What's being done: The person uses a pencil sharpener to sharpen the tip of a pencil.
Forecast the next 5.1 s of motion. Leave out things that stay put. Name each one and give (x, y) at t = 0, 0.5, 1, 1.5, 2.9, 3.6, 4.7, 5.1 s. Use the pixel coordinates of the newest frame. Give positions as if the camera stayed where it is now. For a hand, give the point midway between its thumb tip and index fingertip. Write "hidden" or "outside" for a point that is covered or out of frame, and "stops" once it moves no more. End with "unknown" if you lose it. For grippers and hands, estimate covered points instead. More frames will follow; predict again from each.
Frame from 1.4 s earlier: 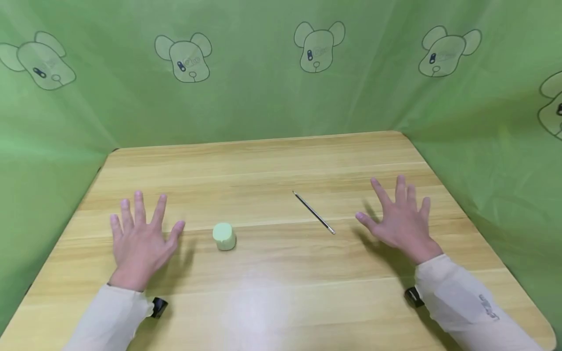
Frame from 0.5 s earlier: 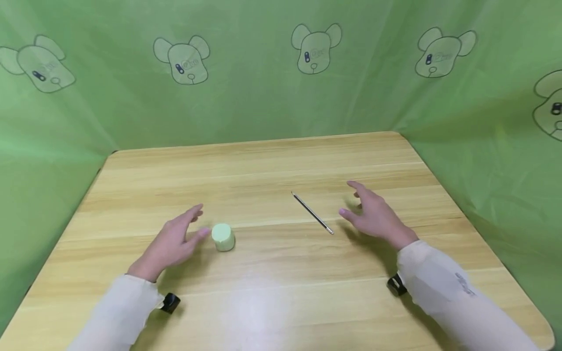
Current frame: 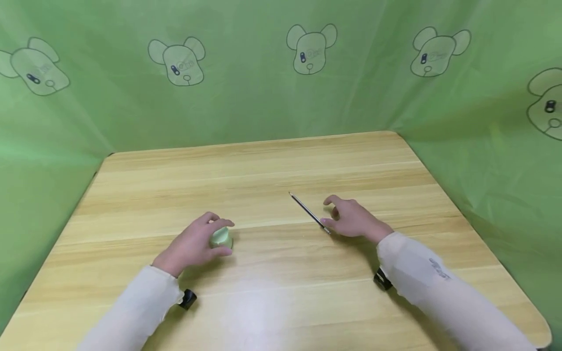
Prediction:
light green pencil sharpener: (221, 239) (222, 239) (223, 234) (224, 225) (253, 211) (259, 211) stops
dark striped pencil: (310, 214) (310, 214) (319, 211) (328, 199) (293, 208) stops
left hand: (247, 237) (247, 239) (240, 236) (243, 221) (273, 208) (280, 209) (284, 206) (284, 208)
right hand: (335, 211) (329, 220) (339, 217) (355, 205) (322, 207) (316, 208) stops

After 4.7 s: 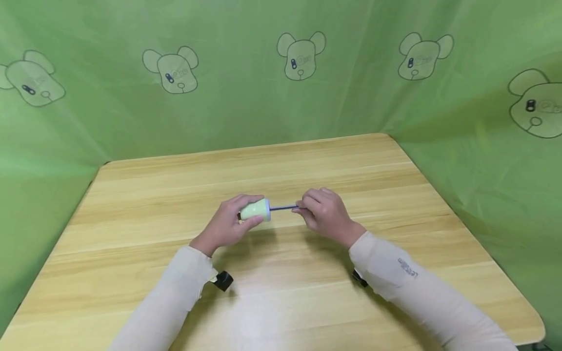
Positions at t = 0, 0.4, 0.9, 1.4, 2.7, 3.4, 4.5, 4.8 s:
light green pencil sharpener: (256, 211) (256, 210) (253, 205) (255, 204) (255, 207) (246, 206) stops
dark striped pencil: (290, 207) (290, 209) (288, 198) (289, 201) (289, 203) (281, 204) (279, 207) (280, 200)
right hand: (309, 206) (309, 211) (307, 199) (309, 204) (307, 206) (301, 206) (296, 212) (294, 203)

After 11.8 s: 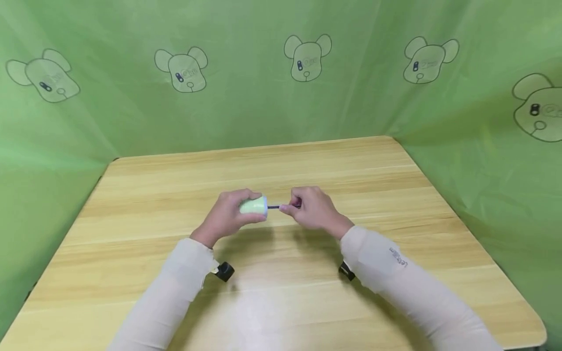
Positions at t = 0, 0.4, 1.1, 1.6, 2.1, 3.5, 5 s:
right hand: (300, 210) (299, 201) (304, 211) (300, 201) (301, 208) (307, 197) (304, 204)

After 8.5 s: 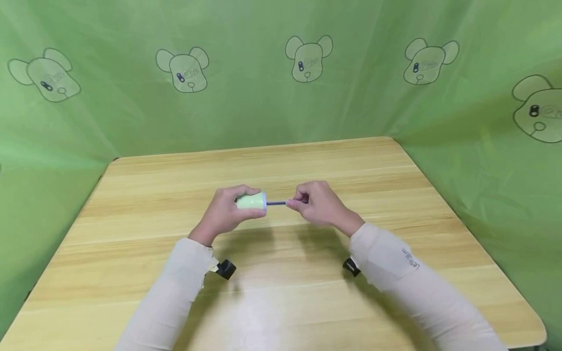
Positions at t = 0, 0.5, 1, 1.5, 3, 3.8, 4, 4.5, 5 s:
dark striped pencil: (286, 203) (286, 196) (288, 200) (287, 199) (289, 192) (291, 197) (288, 199) (289, 205) (287, 200)

